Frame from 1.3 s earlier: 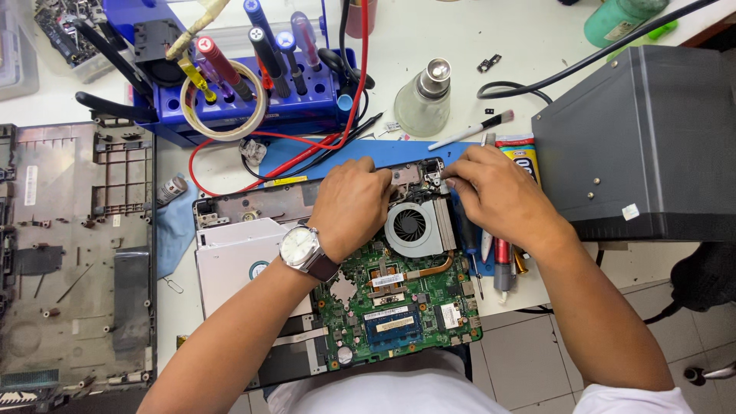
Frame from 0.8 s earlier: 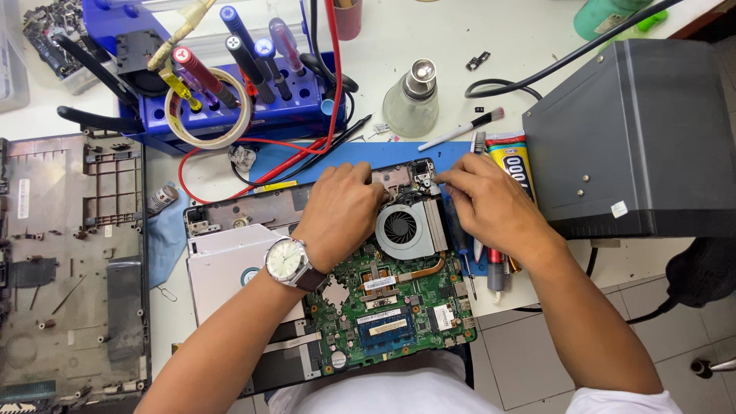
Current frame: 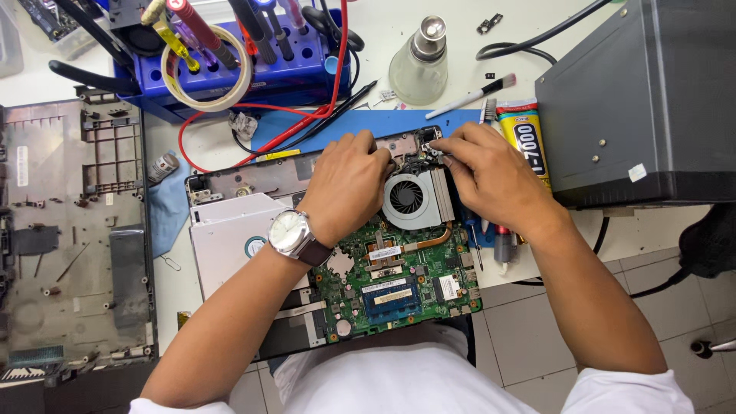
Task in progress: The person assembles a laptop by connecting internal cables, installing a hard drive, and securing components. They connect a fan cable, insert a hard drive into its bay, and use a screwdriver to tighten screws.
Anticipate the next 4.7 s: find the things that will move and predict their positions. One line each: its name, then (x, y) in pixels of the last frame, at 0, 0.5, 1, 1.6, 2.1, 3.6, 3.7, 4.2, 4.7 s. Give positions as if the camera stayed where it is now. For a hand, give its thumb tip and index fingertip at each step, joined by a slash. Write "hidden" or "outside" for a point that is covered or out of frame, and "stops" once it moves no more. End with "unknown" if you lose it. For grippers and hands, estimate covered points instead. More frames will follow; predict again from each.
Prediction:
left hand: (384, 167)/(379, 170) (366, 199)/(359, 194) (325, 256)/(306, 228) (323, 254)/(306, 225) (323, 252)/(308, 217) (298, 289)/(290, 253) (300, 297)/(291, 260) (216, 364)/(196, 353) outside/(138, 405)
right hand: (446, 158)/(434, 149) (418, 183)/(406, 167) (396, 221)/(381, 183) (397, 218)/(384, 176) (396, 219)/(381, 174) (342, 275)/(346, 227) (334, 276)/(334, 223) (230, 287)/(222, 280) (155, 330)/(122, 317)

